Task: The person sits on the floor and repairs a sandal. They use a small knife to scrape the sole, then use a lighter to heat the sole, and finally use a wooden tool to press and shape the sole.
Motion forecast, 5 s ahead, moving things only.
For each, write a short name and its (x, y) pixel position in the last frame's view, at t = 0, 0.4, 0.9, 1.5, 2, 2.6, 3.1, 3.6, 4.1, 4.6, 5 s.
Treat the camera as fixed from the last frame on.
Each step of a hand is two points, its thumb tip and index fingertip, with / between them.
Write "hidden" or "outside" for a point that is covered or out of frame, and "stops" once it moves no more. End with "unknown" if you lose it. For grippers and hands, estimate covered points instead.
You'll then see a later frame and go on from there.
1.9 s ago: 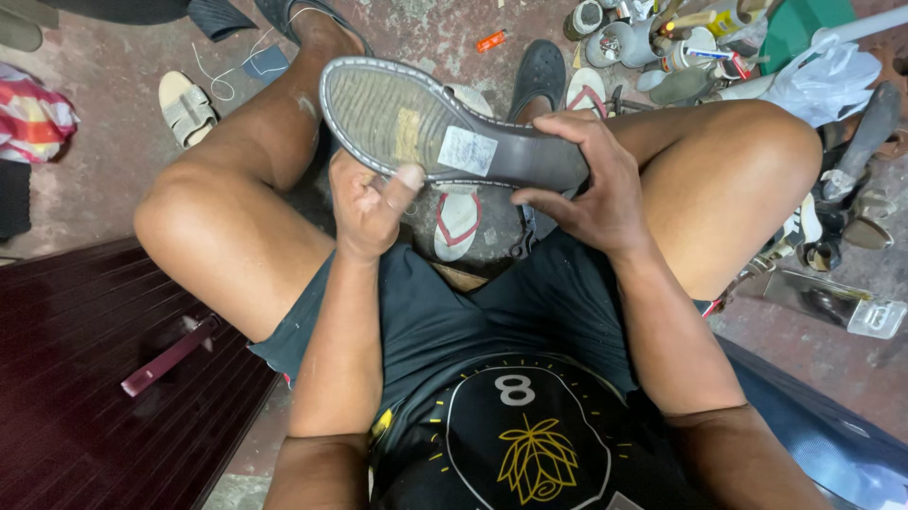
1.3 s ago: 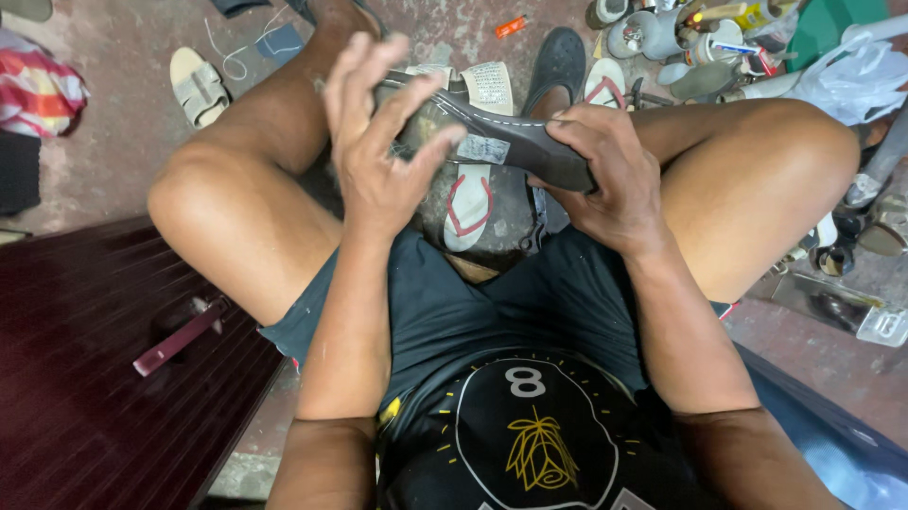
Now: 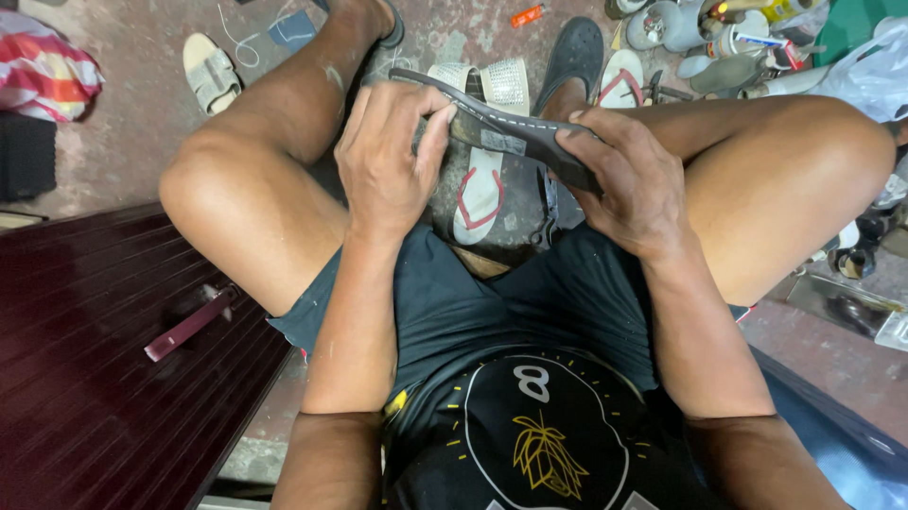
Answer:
cream-strapped sandal with white-stitched dark sole: (491, 120) (492, 119) (497, 129) (499, 136) (494, 129) (495, 127) (496, 131) (499, 128) (541, 205) (575, 100) outside
left hand: (447, 108)/(435, 105) (350, 71)/(345, 72) (457, 109)/(446, 92) (363, 88)/(366, 88) (441, 114)/(426, 105) (447, 124)/(433, 109) (454, 117)/(438, 117) (378, 99)/(374, 100) (490, 131)/(507, 147) (566, 63)/(549, 67) outside
right hand: (561, 171)/(568, 133) (553, 166)/(576, 128) (558, 175)/(576, 139) (553, 183)/(577, 140) (575, 176)/(567, 149) (570, 171)/(567, 147) (563, 173)/(569, 149) (564, 168)/(581, 148) (649, 225)/(636, 182) (800, 89)/(856, 30) (722, 59)/(720, 42)

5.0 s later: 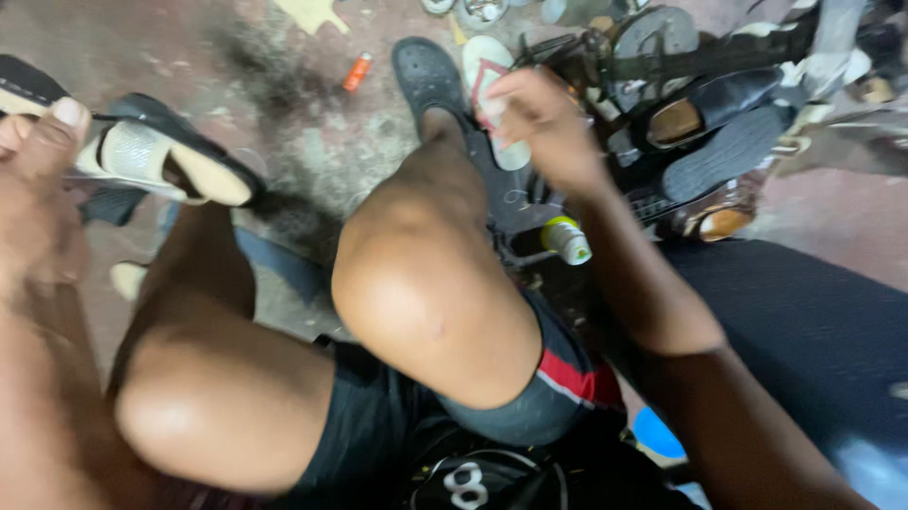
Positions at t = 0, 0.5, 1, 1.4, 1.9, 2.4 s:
cream-strapped sandal with white-stitched dark sole: (128, 146) (221, 80) (207, 21) outside outside outside
orange lighter: (356, 72) (356, 72) (359, 70) (351, 57) (315, 22) (320, 15)
left hand: (63, 147)/(71, 175) (209, 52)/(215, 69) (228, 35)/(238, 37) (210, 3)/outside outside outside
right hand: (499, 111)/(487, 95) (337, 68)/(317, 36) (332, 77)/(315, 52) (323, 44)/(303, 22) outside/(274, 5) outside

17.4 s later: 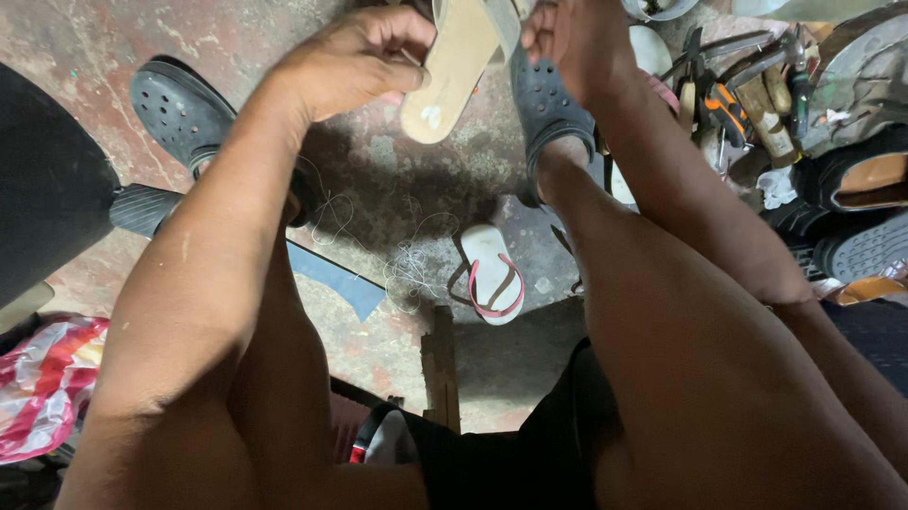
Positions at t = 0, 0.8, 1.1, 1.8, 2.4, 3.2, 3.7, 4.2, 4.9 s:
cream-strapped sandal with white-stitched dark sole: (457, 50) (481, 31) (468, 53) (391, 90) stops
left hand: (465, 74)/(487, 46) (502, 22)/outside outside/(389, 42) (220, 376)/(228, 349) outside outside outside/(319, 509) (220, 436)/(228, 434) (189, 394)/(209, 373)

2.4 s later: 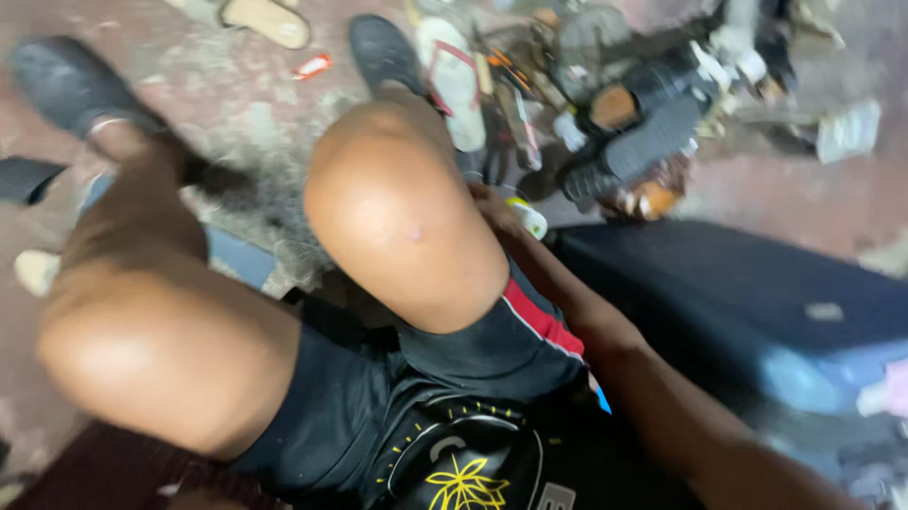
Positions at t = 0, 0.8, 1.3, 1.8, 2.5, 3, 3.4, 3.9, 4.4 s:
cream-strapped sandal with plain dark sole: (40, 272) (40, 272) (40, 272) (40, 272) (56, 294) (95, 290) (181, 312) (304, 267) (370, 292)
left hand: (98, 187)/(77, 183) (105, 326)/(12, 319) (152, 386)/(181, 388) (76, 353)/(85, 358) (44, 302)/(71, 295) (114, 460)/(130, 374) outside/(232, 488) outside (333, 476)/(313, 381)
right hand: (427, 185)/(418, 174) (511, 138)/(500, 142) (340, 277)/(317, 225) (368, 230)/(368, 177) (324, 236)/(335, 198) (255, 321)/(246, 278) outside/(202, 484) (363, 409)/(317, 348) (422, 341)/(336, 330)

